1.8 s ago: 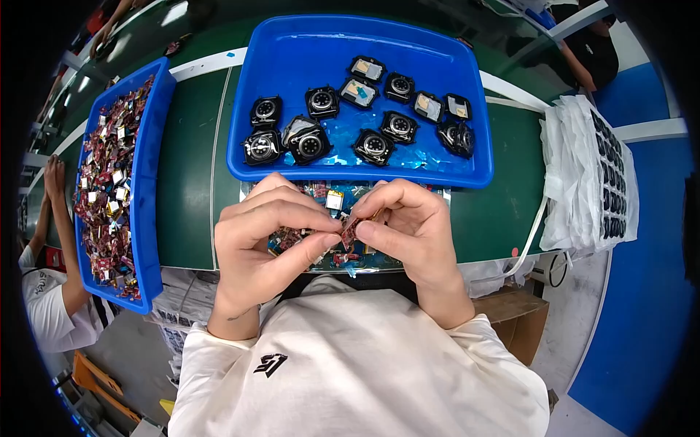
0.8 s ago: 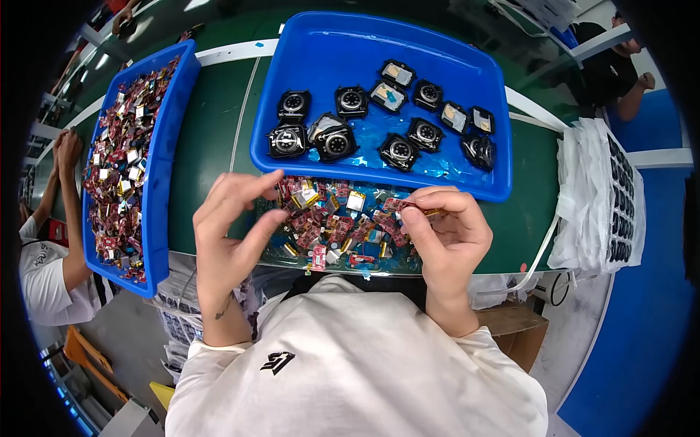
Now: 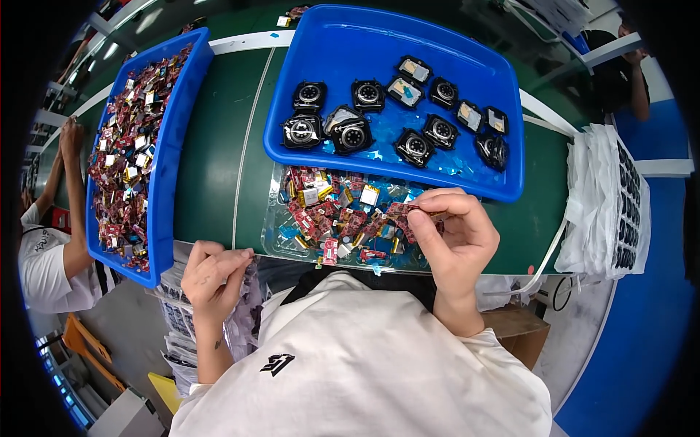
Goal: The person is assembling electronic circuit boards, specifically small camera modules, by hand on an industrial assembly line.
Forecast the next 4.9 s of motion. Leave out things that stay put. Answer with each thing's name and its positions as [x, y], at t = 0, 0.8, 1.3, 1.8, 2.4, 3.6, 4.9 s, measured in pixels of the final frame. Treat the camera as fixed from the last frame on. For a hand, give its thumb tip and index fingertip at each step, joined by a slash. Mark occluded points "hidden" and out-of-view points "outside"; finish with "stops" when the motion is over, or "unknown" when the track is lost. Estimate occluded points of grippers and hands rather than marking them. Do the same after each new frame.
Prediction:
small red circuit board with battery: [401, 210] [383, 212] [385, 213] [381, 214] [384, 213] [383, 219] [396, 235]
left hand: [250, 261]/[246, 255] [253, 252]/[252, 234] [271, 260]/[267, 231] [251, 256]/[252, 247] [290, 229]/[285, 205] [288, 234]/[286, 208] [383, 241]/[382, 229]
right hand: [409, 215]/[422, 204] [391, 217]/[402, 207] [393, 218]/[402, 211] [390, 216]/[398, 209] [394, 216]/[403, 209] [393, 221]/[399, 206] [396, 238]/[404, 225]

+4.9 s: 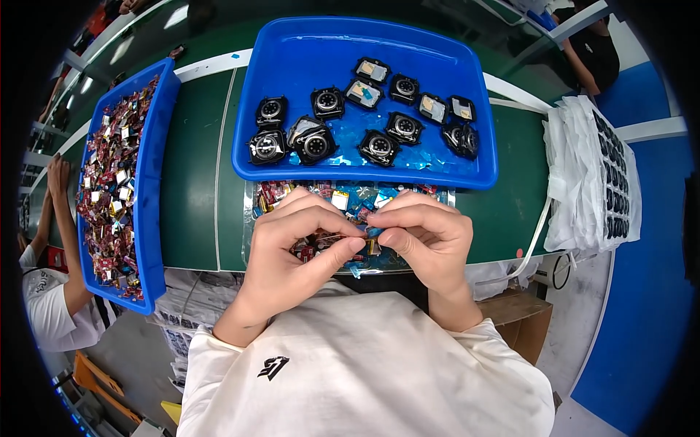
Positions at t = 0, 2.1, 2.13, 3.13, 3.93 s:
small red circuit board with battery: [370, 237] [379, 216] [378, 216] [370, 208] [381, 216]
black smartwatch case: [462, 140] [379, 206] [379, 206] [381, 207] [401, 197]
left hand: [358, 244]/[355, 232] [357, 207]/[352, 199] [357, 206]/[351, 198] [352, 197]/[346, 192] [361, 224]/[354, 217]
right hand: [369, 240]/[376, 226] [366, 217]/[361, 176] [365, 218]/[359, 177] [374, 203]/[357, 177] [393, 200]/[389, 175]

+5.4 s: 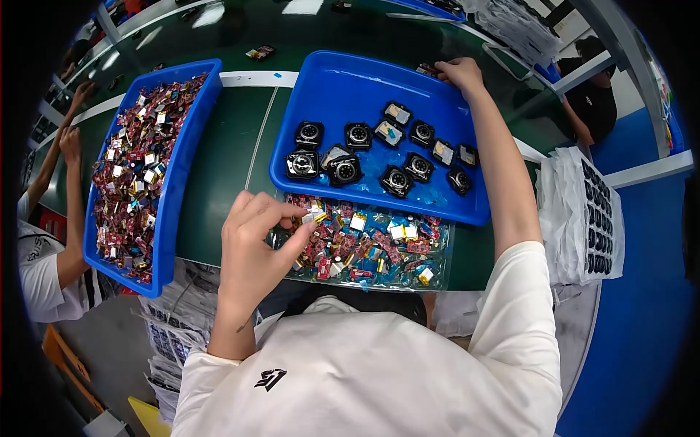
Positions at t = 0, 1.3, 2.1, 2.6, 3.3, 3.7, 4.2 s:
small red circuit board with battery: [425, 70] [390, 54] stops
black smartwatch case: [433, 72] [390, 56] stops
small red circuit board with battery: [311, 216] [379, 240] [371, 240] [384, 265] [369, 259] [369, 261] [384, 245]
black smartwatch case: [459, 180] [459, 180] [459, 180] [459, 180] [459, 180] [462, 182] [405, 235]
left hand: [301, 224]/[296, 216] [364, 255]/[369, 246] [365, 249]/[361, 239] [375, 267]/[374, 259] [368, 257]/[362, 254] [369, 263]/[365, 261] [381, 248]/[379, 244]
right hand: [435, 68]/[440, 74] [386, 239]/[385, 228] [382, 243]/[386, 232] [398, 263]/[395, 269] [428, 244]/[417, 212] [457, 187]/[472, 173] [409, 239]/[415, 205]

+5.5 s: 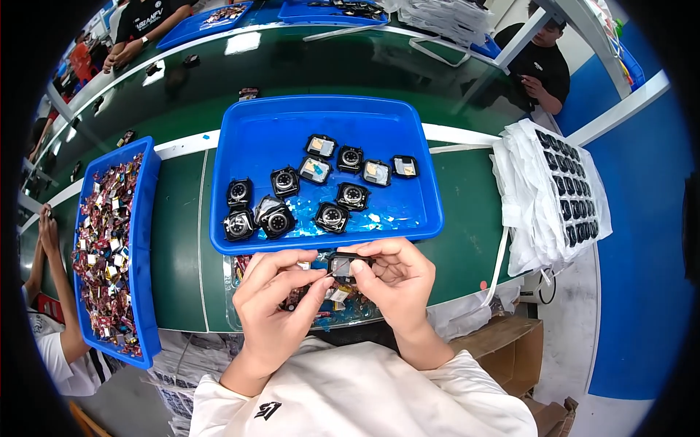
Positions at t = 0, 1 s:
small red circuit board with battery: [334, 284] [391, 166]
black smartwatch case: [348, 265] [396, 168]
right hand: [353, 264]/[359, 248] [397, 139]/[395, 131]

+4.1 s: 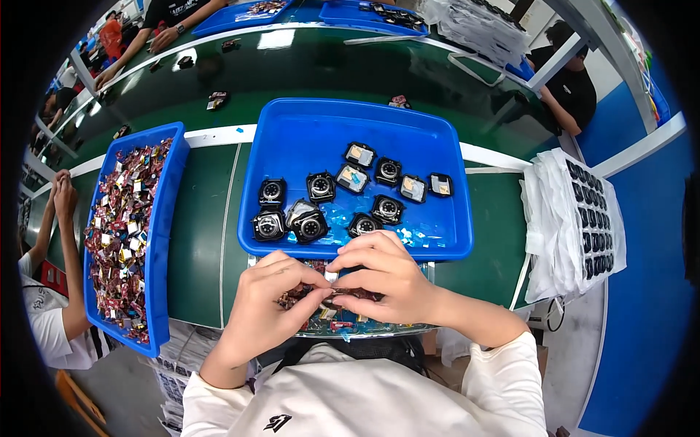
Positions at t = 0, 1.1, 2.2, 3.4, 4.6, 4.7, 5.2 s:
small red circuit board with battery: [332, 291] [345, 275] [349, 284] [350, 283] [341, 275] [352, 273] [355, 269]
black smartwatch case: [364, 226] [364, 226] [364, 226] [366, 226] [354, 261] stops
left hand: [324, 293]/[322, 287] [343, 284]/[332, 272] [342, 291]/[337, 286] [341, 285]/[336, 282] [338, 280]/[332, 276] [341, 279]/[339, 273] [339, 268]/[338, 262]
right hand: [341, 304]/[345, 288] [356, 279]/[358, 270] [366, 291]/[365, 282] [372, 237]/[388, 223] [362, 270]/[349, 253] [361, 267]/[347, 244] [356, 272]/[343, 248]

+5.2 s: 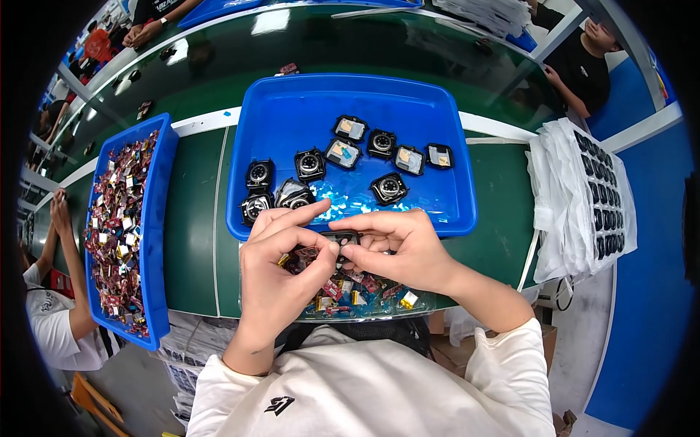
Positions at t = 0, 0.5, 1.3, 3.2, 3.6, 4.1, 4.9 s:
small red circuit board with battery: [338, 251] [342, 252] [343, 239] [387, 75] stops
black smartwatch case: [345, 240] [345, 240] [360, 234] [388, 79] stops
small red circuit board with battery: hidden hidden hidden [317, 265] [317, 268] [323, 285] [343, 283]
left hand: [329, 249]/[327, 243] [330, 247]/[329, 243] [330, 250]/[323, 232] [315, 276]/[308, 260] [307, 281]/[301, 266] [314, 286]/[305, 288] [332, 289]/[322, 277]
right hand: [349, 253]/[334, 228] [348, 254]/[333, 229] [363, 230]/[354, 217] [429, 54]/[429, 64] [399, 276]/[399, 272] [333, 293]/[336, 276] [358, 289]/[356, 264]

